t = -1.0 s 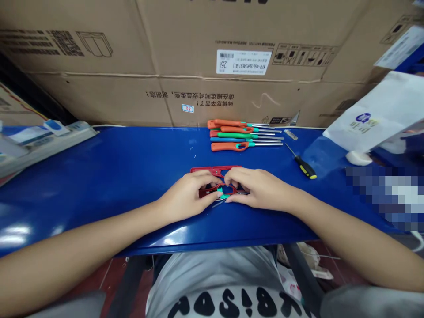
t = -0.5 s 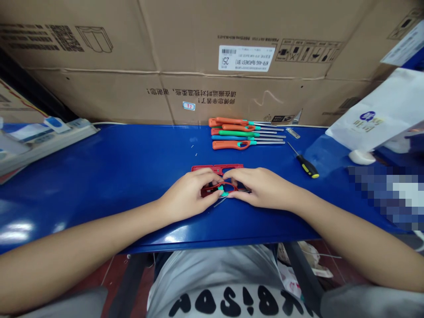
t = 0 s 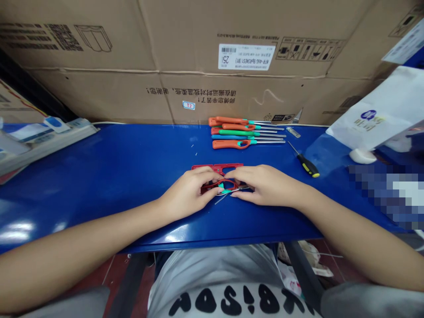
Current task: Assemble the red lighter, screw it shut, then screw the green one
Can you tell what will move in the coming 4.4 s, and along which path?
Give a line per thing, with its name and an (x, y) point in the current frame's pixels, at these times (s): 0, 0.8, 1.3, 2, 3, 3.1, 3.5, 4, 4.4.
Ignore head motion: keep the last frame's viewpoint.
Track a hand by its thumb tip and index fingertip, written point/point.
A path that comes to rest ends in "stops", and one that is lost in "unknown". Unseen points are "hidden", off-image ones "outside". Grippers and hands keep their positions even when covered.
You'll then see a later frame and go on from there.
left hand: (220, 188)/(226, 181) (212, 192)/(219, 186) (214, 191)/(221, 192) (216, 194)/(219, 194) (216, 194)/(219, 194) (216, 194)/(219, 194) (218, 193)/(222, 192) (218, 193)/(222, 193) (218, 193)/(220, 195)
right hand: (234, 195)/(227, 185) (231, 195)/(227, 193) (237, 187)/(232, 186) (238, 186)/(236, 191) stops

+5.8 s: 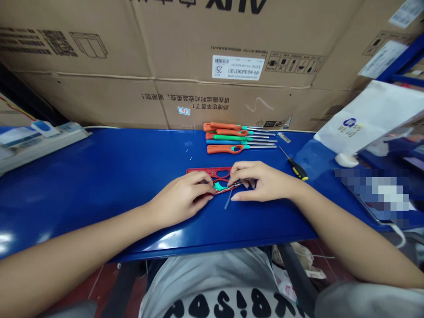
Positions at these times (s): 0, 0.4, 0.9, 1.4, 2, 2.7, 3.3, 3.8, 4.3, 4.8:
small clear gas tank: (284, 137) (278, 131) (272, 124) (201, 173) (204, 176) (205, 179) (205, 176) (209, 179) (210, 185) (211, 187)
left hand: (211, 195)/(216, 196) (212, 194)/(217, 194) (217, 195)/(223, 187) (212, 179)/(219, 173) (201, 168)/(222, 171) (209, 174)/(221, 178) (213, 168)/(214, 183) (217, 177)/(215, 182) (218, 186)/(217, 190) (216, 186)/(217, 193)

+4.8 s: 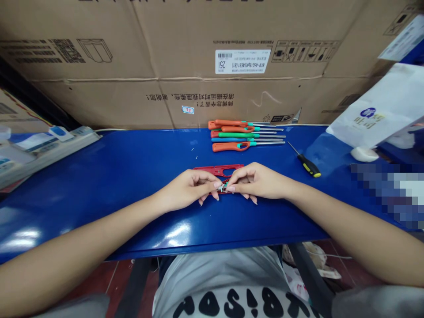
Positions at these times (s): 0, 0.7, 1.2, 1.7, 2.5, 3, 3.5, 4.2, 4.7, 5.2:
small clear gas tank: (218, 186) (219, 188) (219, 189) (219, 190) (220, 189) (221, 189) (220, 187) (218, 187) (212, 191) (209, 189)
left hand: (223, 185)/(224, 192) (223, 187)/(225, 193) (224, 188)/(225, 195) (225, 189)/(226, 194) (225, 188)/(224, 199) (226, 187)/(225, 197) (224, 183)/(222, 193) (223, 186)/(223, 191) (216, 186)/(216, 190) (210, 191)/(213, 191)
right hand: (226, 193)/(226, 193) (227, 193)/(227, 194) (227, 194)/(226, 195) (227, 195)/(227, 196) (224, 195)/(226, 196) (224, 194)/(226, 195) (223, 187)/(224, 189) (225, 191)/(223, 184) (227, 194)/(219, 187) (229, 194)/(220, 186)

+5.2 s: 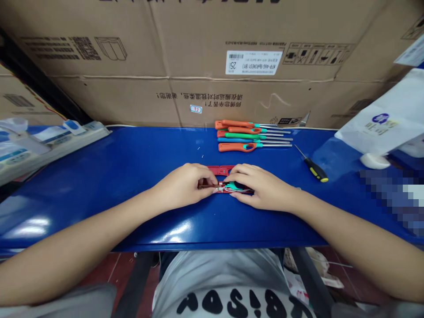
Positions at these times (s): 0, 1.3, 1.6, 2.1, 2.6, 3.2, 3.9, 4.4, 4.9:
left hand: (216, 190)/(218, 189) (225, 194)/(232, 194) (225, 194)/(232, 196) (223, 194)/(232, 196) (223, 194)/(233, 197) (223, 194)/(235, 196) (225, 194)/(232, 198) (226, 193)/(230, 197) (225, 193)/(228, 196)
right hand: (234, 194)/(225, 186) (242, 191)/(232, 190) (242, 190)/(230, 190) (242, 191)/(232, 191) (243, 191)/(232, 191) (246, 193)/(233, 191) (240, 191)/(232, 191) (238, 190)/(229, 187) (245, 190)/(239, 192)

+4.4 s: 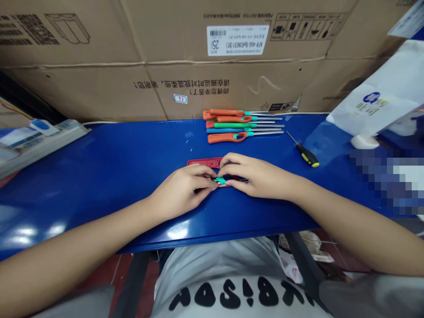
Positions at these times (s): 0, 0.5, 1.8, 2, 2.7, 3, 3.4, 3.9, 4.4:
red lighter cover half: (213, 163) (213, 163) (213, 163) (214, 164) (215, 167) (214, 176) (213, 180) stops
left hand: (215, 187)/(221, 190) (214, 187)/(218, 189) (214, 185)/(219, 186) (207, 173)/(212, 174) (203, 175)/(207, 166) (202, 186)/(206, 176) (201, 192)/(203, 182) stops
right hand: (228, 183)/(219, 180) (235, 182)/(229, 185) (229, 173)/(224, 174) (233, 168)/(228, 166) (228, 163)/(228, 160) (227, 185)/(217, 168) (225, 190)/(217, 177) stops

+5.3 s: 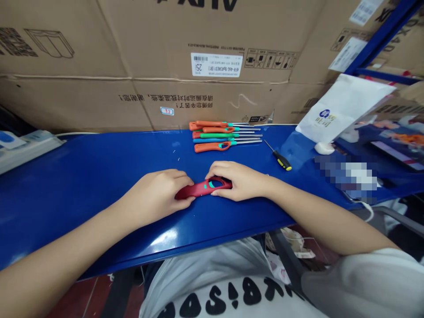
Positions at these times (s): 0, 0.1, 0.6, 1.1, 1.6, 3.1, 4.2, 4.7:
red lighter body with green trigger and metal nozzle: (206, 192) (205, 191) (205, 193) (206, 190) (206, 184) (204, 174) (202, 180) (204, 188)
red lighter cover half: (203, 187) (202, 187) (202, 188) (203, 187) (204, 180) (202, 170) (200, 177) (202, 184)
left hand: (189, 197)/(189, 193) (189, 197)/(189, 191) (191, 197)/(188, 196) (201, 195)/(194, 194) (199, 189)/(195, 187) (188, 184)/(195, 177) (201, 187)/(204, 178) (201, 196)/(202, 188)
right hand: (213, 194)/(206, 184) (213, 194)/(206, 184) (212, 195)/(204, 183) (212, 193)/(207, 187) (213, 186)/(214, 183) (225, 172)/(231, 173) (214, 184)/(206, 173) (213, 191)/(210, 187)

